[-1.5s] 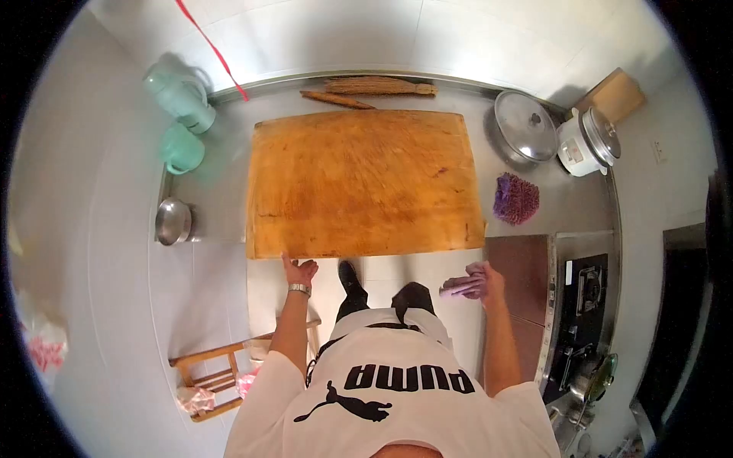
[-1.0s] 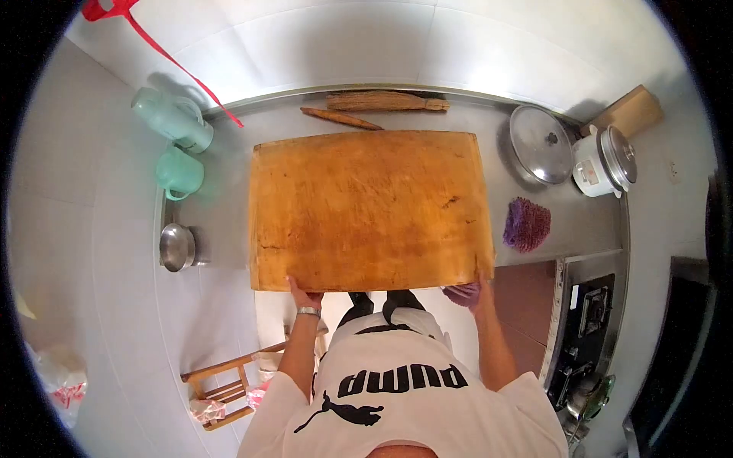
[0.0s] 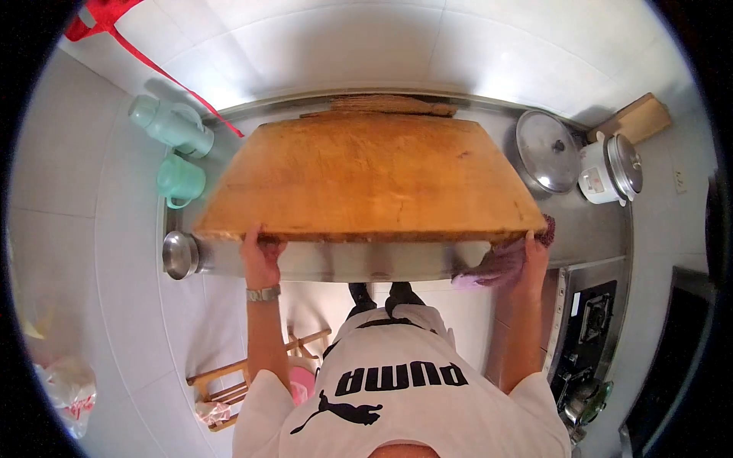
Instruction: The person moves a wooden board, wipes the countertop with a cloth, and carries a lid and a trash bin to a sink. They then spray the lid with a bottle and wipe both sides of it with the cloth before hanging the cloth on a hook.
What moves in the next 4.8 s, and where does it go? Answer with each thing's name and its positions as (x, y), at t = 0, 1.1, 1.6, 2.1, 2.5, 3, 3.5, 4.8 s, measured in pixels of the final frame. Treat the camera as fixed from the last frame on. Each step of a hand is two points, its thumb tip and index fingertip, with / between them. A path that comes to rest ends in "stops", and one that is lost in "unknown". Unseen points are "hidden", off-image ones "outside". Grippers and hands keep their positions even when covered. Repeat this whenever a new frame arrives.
large wooden cutting board: (371, 174) (375, 62) (372, 57) (366, 57) stops
light purple cloth: (493, 267) (501, 236) (481, 249) (439, 213) stops
tan cloth: hidden (503, 132) (503, 132) (496, 132) (491, 129) (514, 127) (458, 161) hidden
left hand: (255, 220)/(263, 220) outside/(262, 20) outside/(272, 6) (292, 129)/(290, 144) (281, 272)/(283, 278) (310, 253)/(309, 258) (295, 278)/(296, 286) (276, 330)/(281, 336)
right hand: (530, 230)/(520, 230) (537, 210)/(531, 201) (507, 232)/(502, 224) (491, 152)/(499, 145) (498, 139)/(499, 137) (528, 129)/(523, 114) (472, 139)/(466, 141) unknown

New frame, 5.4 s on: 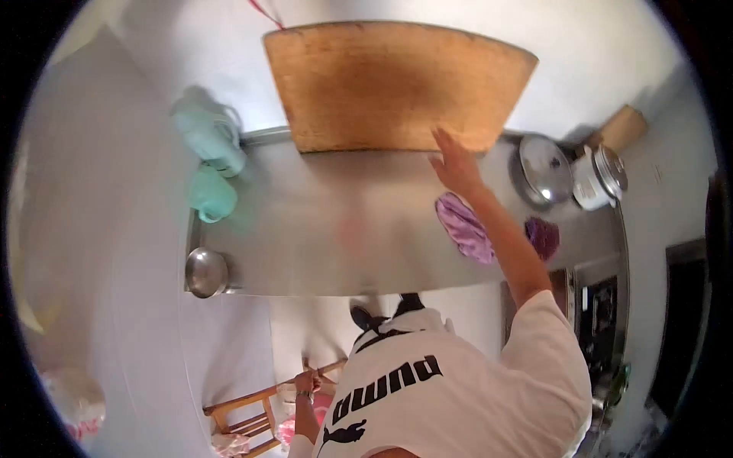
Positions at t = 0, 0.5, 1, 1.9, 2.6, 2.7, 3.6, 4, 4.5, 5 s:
light purple cloth: (463, 227) (464, 225) (515, 174) (480, 177) (405, 177) (369, 176) (294, 252) (273, 267) (287, 173) (295, 170)
left hand: (312, 370)/(315, 375) (314, 345)/(316, 353) (333, 337)/(334, 345) (336, 360)/(337, 369) (314, 353)/(316, 360) (317, 369)/(319, 376) (312, 387)/(317, 391) (317, 390)/(323, 394) (320, 405)/(326, 410) (297, 389)/(303, 393)
right hand: (441, 167)/(446, 138) (475, 229)/(477, 227) (518, 165)/(516, 166) (467, 168)/(480, 164) (382, 175)/(390, 162) (346, 176)/(352, 161) (291, 277)/(281, 265) (268, 291)/(257, 280) (268, 186)/(269, 171) (288, 182)/(285, 172)

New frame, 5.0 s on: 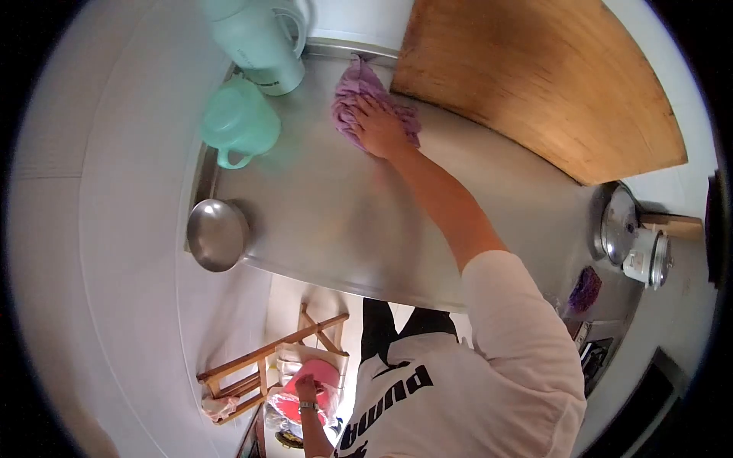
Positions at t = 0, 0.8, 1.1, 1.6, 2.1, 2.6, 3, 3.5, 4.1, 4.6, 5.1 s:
light purple cloth: (370, 105) (415, 252) (523, 306) (554, 302) (589, 225) (585, 248) (549, 280) (566, 268) (564, 262) (579, 288) (570, 283)
left hand: (310, 370)/(316, 376) (305, 343)/(307, 350) (302, 332)/(302, 343) (338, 329)/(336, 341) (415, 352)/(410, 359) (396, 333)/(393, 342) (398, 333)/(393, 343) (382, 324)/(379, 334) (390, 311)/(387, 318) (393, 304)/(389, 310) (390, 322)/(389, 330)
right hand: (358, 121)/(355, 104) (409, 282)/(407, 263) (503, 312)/(517, 302) (550, 288)/(565, 289) (588, 206)/(598, 202) (589, 233)/(594, 231) (540, 285)/(548, 272) (554, 276)/(560, 266) (550, 269)/(557, 257) (585, 297)/(586, 290) (560, 287)/(562, 275)

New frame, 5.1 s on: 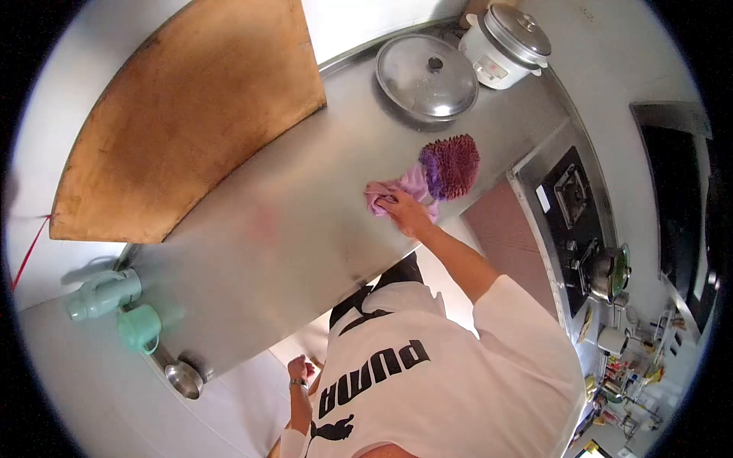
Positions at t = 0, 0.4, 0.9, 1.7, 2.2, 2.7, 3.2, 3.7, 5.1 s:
light purple cloth: (401, 195) (387, 155) (443, 171) (490, 133) (491, 134) (454, 137) (429, 146) (371, 75) hidden
maroon and purple chenille mitt: (449, 167) (449, 167) (457, 152) (500, 114) stops
large metal lid with black knob: (427, 78) (427, 78) (427, 78) (430, 77) (398, 91) (331, 207) (308, 259) (309, 282) (305, 279)
perforated metal steamer tray: hidden hidden hidden hidden (429, 77) (429, 77) (429, 77) (429, 77) (371, 153)
left hand: (303, 351)/(306, 357) (331, 321)/(335, 328) (365, 203)/(364, 211) (445, 66)/(423, 63) (398, 76)/(386, 83) (321, 198)/(314, 206) (295, 260)/(292, 267) (297, 284)/(295, 294) (295, 279)/(293, 286)
right hand: (390, 211)/(381, 200) (388, 151)/(381, 140) (455, 188)/(448, 180) (485, 143)/(484, 133) (485, 142)/(484, 132) (450, 148)/(447, 137) (418, 166)/(417, 149) (350, 84)/(356, 70) (418, 149)/(423, 149)

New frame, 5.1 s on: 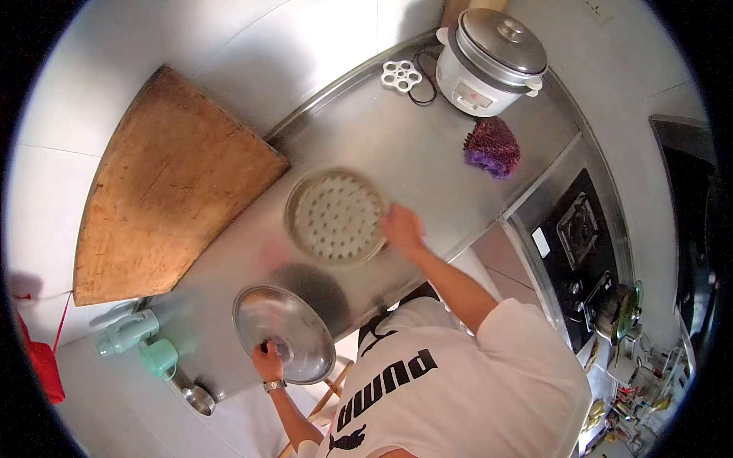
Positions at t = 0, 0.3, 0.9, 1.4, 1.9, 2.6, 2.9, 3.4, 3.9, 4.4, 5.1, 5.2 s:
light purple cloth: hidden (342, 223) (393, 123) (355, 134) (462, 210) (514, 162) (546, 148) (529, 70) (544, 80) (496, 160) (421, 114) (419, 115)
maroon and purple chenille mitt: (491, 147) (491, 147) (491, 147) (491, 147) (491, 147) (487, 142) (522, 138) (509, 60) (525, 70) (485, 147) (402, 97) (403, 98)
large metal lid with black knob: (284, 334) (279, 343) (285, 352) (300, 357) (293, 344) (321, 347) (340, 352) (348, 359) (317, 328) (315, 297) (329, 313) (327, 310)
perforated metal steamer tray: (337, 216) (266, 252) stops
left hand: (270, 340)/(270, 345) (265, 348)/(266, 352) (272, 359)/(273, 364) (283, 362)/(286, 371) (277, 348)/(279, 349) (307, 351)/(309, 358) (324, 357)/(330, 360) (331, 345)/(337, 351) (301, 324)/(307, 332) (293, 312)/(298, 316) (312, 331)/(320, 332) (310, 327)/(320, 331)
right hand: (382, 213)/(390, 209) (355, 216)/(362, 205) (365, 139)/(366, 115) (345, 173)/(341, 154) (460, 241)/(457, 223) (488, 175)/(491, 149) (532, 154)/(533, 140) (514, 71)/(513, 59) (535, 83)/(534, 69) (491, 170)/(486, 153) (412, 86)/(417, 78) (413, 88)/(418, 80)

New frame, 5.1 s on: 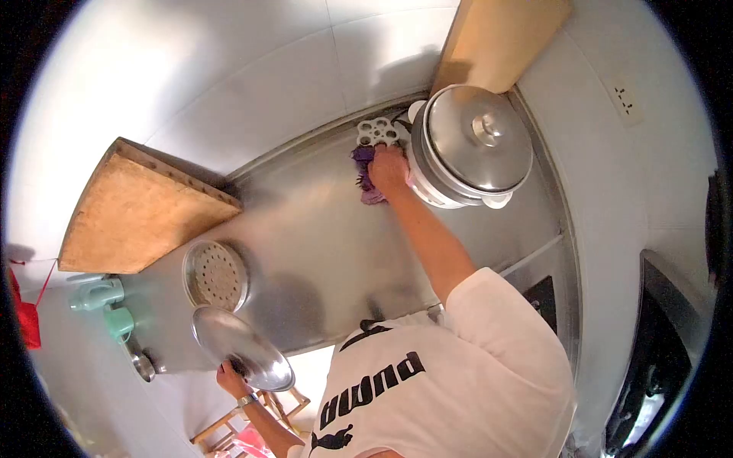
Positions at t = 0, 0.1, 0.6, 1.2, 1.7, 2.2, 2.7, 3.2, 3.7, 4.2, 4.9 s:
light purple cloth: (374, 192) (374, 192) (400, 201) (393, 213) (391, 158) (394, 205) (299, 252) (321, 216) (247, 197) (262, 292) (370, 280)
maroon and purple chenille mitt: (366, 166) (369, 166) (392, 185) (378, 197) (365, 141) (363, 200) (279, 259) (299, 242) stops
large metal lid with black knob: (243, 348) (241, 345) (239, 331) (242, 330) (244, 328) (244, 317) (240, 345) (246, 369) (244, 382) (239, 375) (238, 371)
white rice cooker: (468, 147) (469, 147) (478, 147) (491, 146) stops
white flower-shaped egg rack: (377, 133) (377, 133) (387, 147) (393, 153) (400, 126) (387, 146) stops
left hand: (225, 358)/(232, 360) (224, 355)/(232, 359) (221, 337)/(227, 344) (224, 333)/(230, 339) (225, 331)/(229, 335) (227, 324)/(231, 331) (225, 353)/(229, 359) (233, 377)/(237, 382) (234, 390)/(237, 394) (230, 382)/(235, 387) (231, 377)/(233, 380)
right hand: (375, 161)/(383, 151) (376, 162)/(386, 152) (400, 173)/(408, 162) (376, 215)/(376, 200) (371, 148)/(372, 137) (371, 212)/(368, 193) (292, 270)/(285, 264) (304, 206)/(302, 200) (243, 215)/(238, 203) (269, 312)/(264, 305) (366, 291)/(364, 284)

